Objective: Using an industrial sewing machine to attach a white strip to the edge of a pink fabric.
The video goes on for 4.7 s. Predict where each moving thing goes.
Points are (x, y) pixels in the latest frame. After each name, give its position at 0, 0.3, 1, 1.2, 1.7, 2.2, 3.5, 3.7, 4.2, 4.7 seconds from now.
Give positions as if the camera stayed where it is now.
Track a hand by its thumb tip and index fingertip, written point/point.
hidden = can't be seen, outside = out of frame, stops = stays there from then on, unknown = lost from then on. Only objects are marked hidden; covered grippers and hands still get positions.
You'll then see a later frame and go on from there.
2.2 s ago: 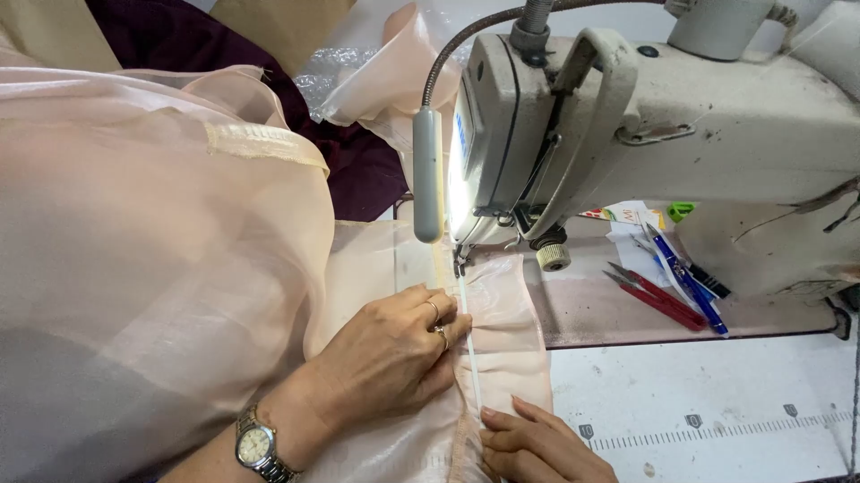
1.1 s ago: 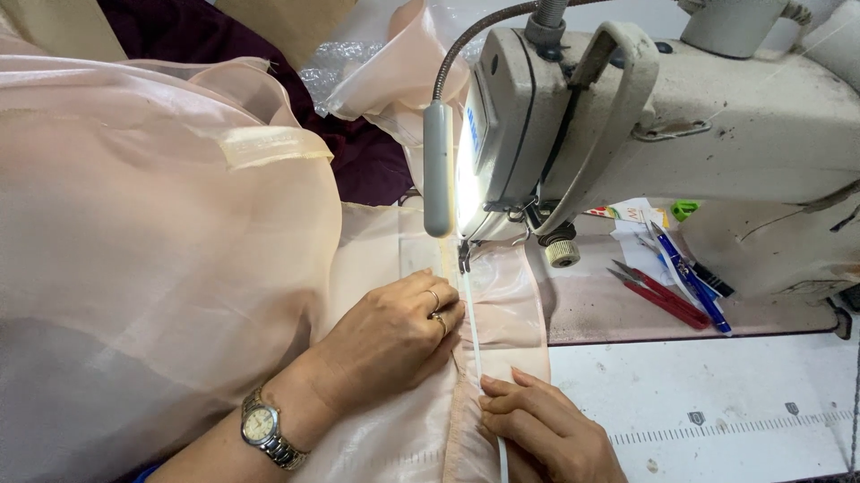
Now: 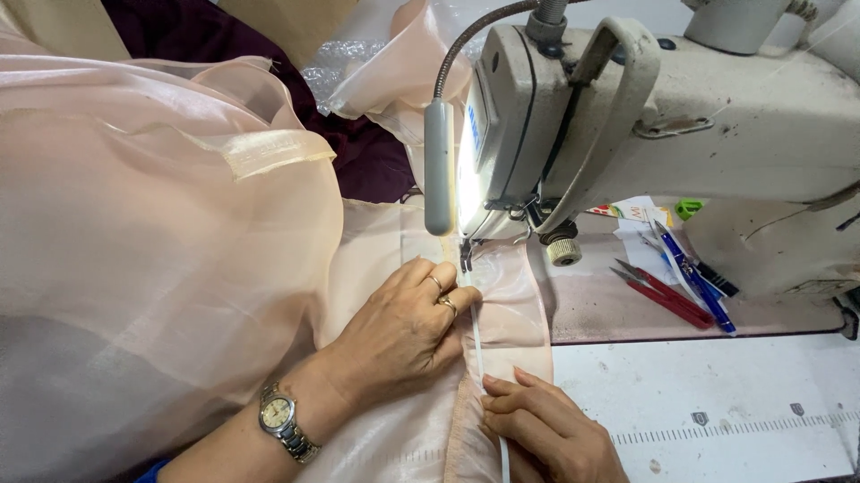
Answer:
left hand: (470, 320)/(473, 302) (478, 330)/(477, 287) (452, 325)/(441, 329) (458, 329)/(441, 332) (453, 330)/(453, 327) (456, 330)/(440, 332) (469, 329)/(459, 321) (472, 330)/(459, 322) (459, 313)/(454, 307) (468, 338)/(461, 330)
right hand: (490, 424)/(490, 433) (491, 424)/(488, 434) (491, 424)/(489, 437) (493, 422)/(488, 435) (491, 426)/(490, 435) (490, 427)/(488, 434) (494, 421)/(490, 433) (496, 421)/(491, 433) (499, 402)/(484, 406) (496, 401)/(483, 402)

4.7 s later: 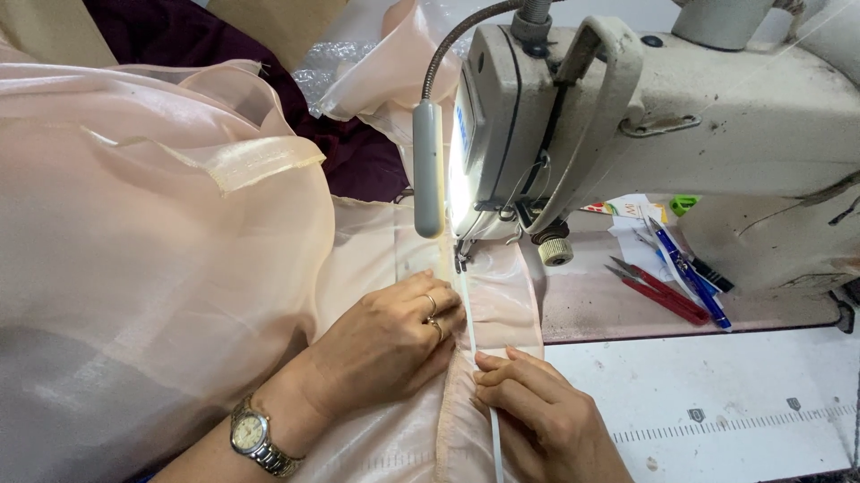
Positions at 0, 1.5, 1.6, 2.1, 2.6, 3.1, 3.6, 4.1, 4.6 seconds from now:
left hand: (462, 339)/(455, 331) (458, 315)/(434, 341) (452, 321)/(434, 340) (467, 327)/(449, 331) (475, 326)/(471, 294) (458, 316)/(456, 310) (463, 324)/(464, 302) (471, 322)/(470, 297) (466, 318)/(481, 264)

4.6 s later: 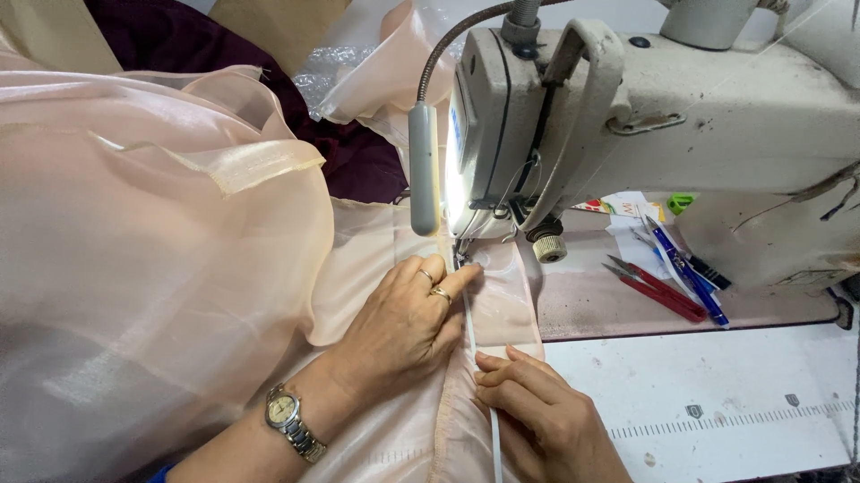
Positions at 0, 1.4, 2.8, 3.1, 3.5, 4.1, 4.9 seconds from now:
narrow white strip: (474, 352) (474, 349) (472, 349) (473, 350) (472, 347) (470, 340) (485, 375)
left hand: (464, 316)/(478, 263) (458, 318)/(477, 294) (448, 333)/(446, 329) (459, 338)/(456, 329) (453, 335)/(450, 326) (459, 312)/(458, 296) (453, 414)/(459, 342)
right hand: (492, 402)/(477, 404) (493, 400)/(479, 405) (491, 402)/(476, 404) (488, 404)/(479, 408) (485, 392)/(475, 399) (485, 370)/(472, 376) (493, 372)/(470, 374)

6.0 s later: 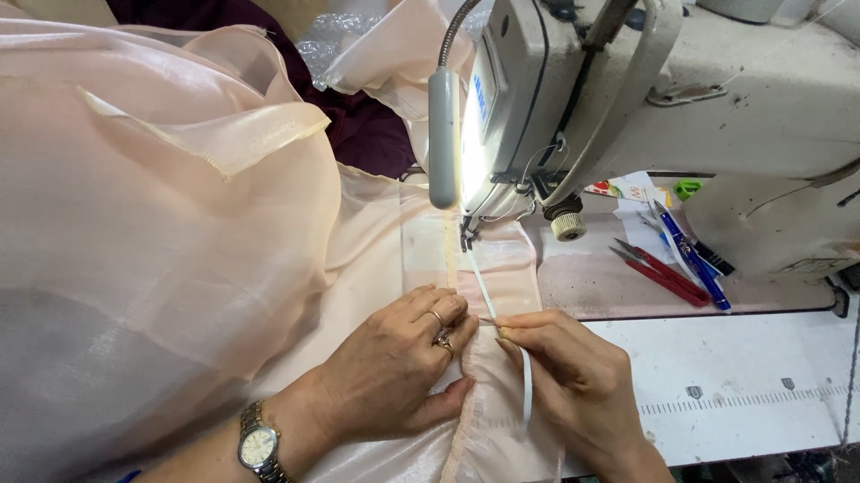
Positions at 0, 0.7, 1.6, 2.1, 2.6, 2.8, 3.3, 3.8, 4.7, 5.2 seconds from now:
left hand: (478, 383)/(472, 329) (476, 382)/(469, 332) (475, 385)/(476, 325) (474, 386)/(475, 324) (474, 388)/(475, 325) (477, 385)/(475, 325) (473, 385)/(471, 332) (450, 331)/(459, 321) (479, 377)/(492, 320) (470, 371)/(488, 319)
right hand: (510, 345)/(500, 343) (508, 347)/(496, 348) (503, 342)/(494, 349) (500, 348)/(489, 344) (502, 346)/(491, 347) (503, 345)/(490, 344) (497, 345)/(487, 349) (501, 350)/(495, 358) (505, 361)/(498, 363) (513, 280)/(485, 269)

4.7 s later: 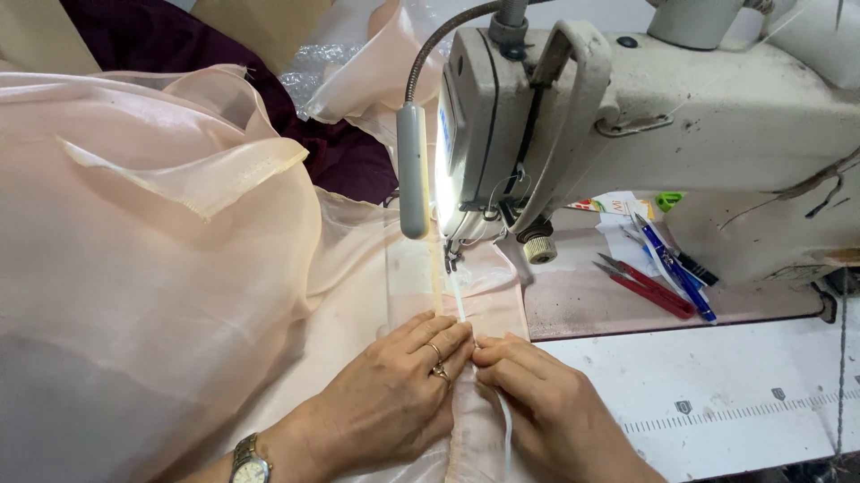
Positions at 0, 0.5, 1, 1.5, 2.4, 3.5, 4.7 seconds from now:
sheer pink fabric: (239, 262) (243, 261) (249, 261) stops
left hand: (462, 401)/(475, 343) (452, 396)/(470, 343) (449, 395)/(470, 344) (455, 393)/(471, 343) (445, 389)/(470, 329) stops
right hand: (488, 385)/(482, 386) (495, 301)/(467, 291) (493, 293)/(466, 280) (502, 297)/(474, 281) (503, 291)/(475, 274) (495, 307)/(475, 302) (491, 311)/(471, 303)

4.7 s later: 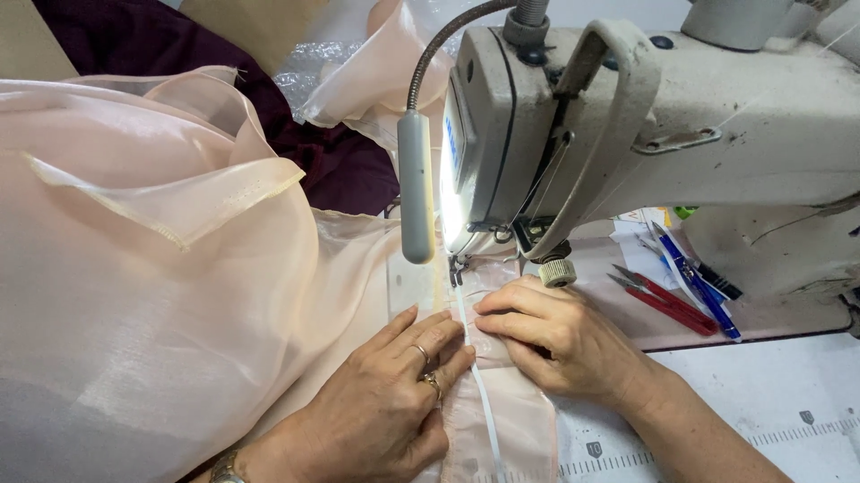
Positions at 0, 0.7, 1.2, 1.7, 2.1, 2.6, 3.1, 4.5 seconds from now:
left hand: (442, 415)/(475, 351) (440, 417)/(475, 351) (435, 398)/(471, 332) (437, 396)/(465, 333) (439, 393)/(468, 330) (435, 392)/(470, 330) (439, 396)/(468, 330) (438, 376)/(466, 315)
right hand: (499, 332)/(477, 322) (505, 326)/(476, 316) (514, 317)/(481, 307) (506, 325)/(479, 316) (507, 333)/(479, 321) (515, 331)/(488, 319) (511, 328)/(483, 317) (494, 325)/(474, 309)

